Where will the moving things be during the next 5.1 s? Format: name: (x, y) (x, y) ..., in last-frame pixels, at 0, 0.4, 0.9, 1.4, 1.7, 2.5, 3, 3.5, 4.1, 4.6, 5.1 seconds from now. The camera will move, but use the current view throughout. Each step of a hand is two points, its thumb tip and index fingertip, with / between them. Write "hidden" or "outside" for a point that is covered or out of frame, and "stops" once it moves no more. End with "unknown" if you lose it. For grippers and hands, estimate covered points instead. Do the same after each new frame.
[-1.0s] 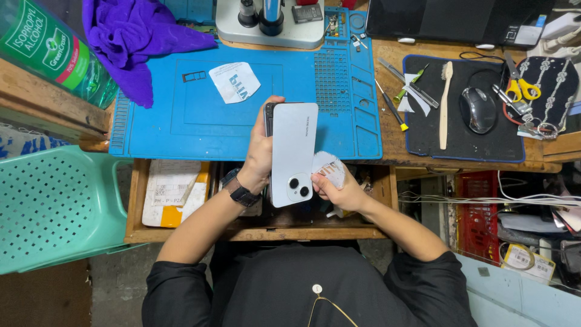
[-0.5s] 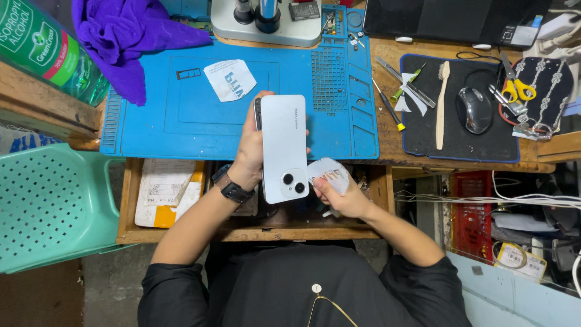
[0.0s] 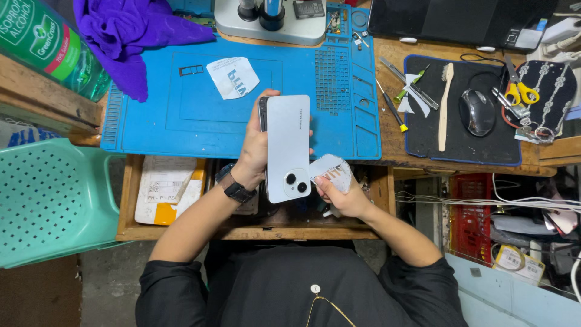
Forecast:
smartphone with white back cover: (287, 148) (290, 151) (295, 154) (296, 153) (295, 154) (295, 153) (298, 155) (292, 151) stops
right hand: (319, 181)/(318, 181) (317, 180)/(317, 179) (316, 178)/(318, 185) (318, 183)/(321, 192) (318, 183)/(322, 194) (316, 184)/(323, 195) (316, 183)/(321, 195) (315, 182)/(314, 186) (316, 184)/(318, 192) (317, 183)/(319, 193) (319, 179)/(316, 184)

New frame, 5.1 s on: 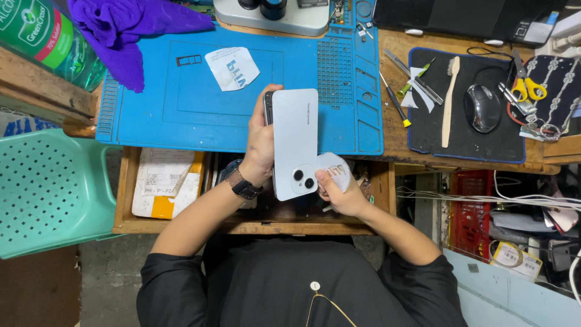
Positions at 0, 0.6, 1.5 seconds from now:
smartphone with white back cover: (294, 144) (291, 143) (227, 109)
white printed plastic pry card: (331, 172) (340, 164) (284, 126)
left hand: (291, 118)/(283, 87) (294, 123)/(275, 80) (234, 96)/(176, 69)
right hand: (318, 174)/(316, 179) (328, 169)/(321, 168) (289, 122)/(304, 84)

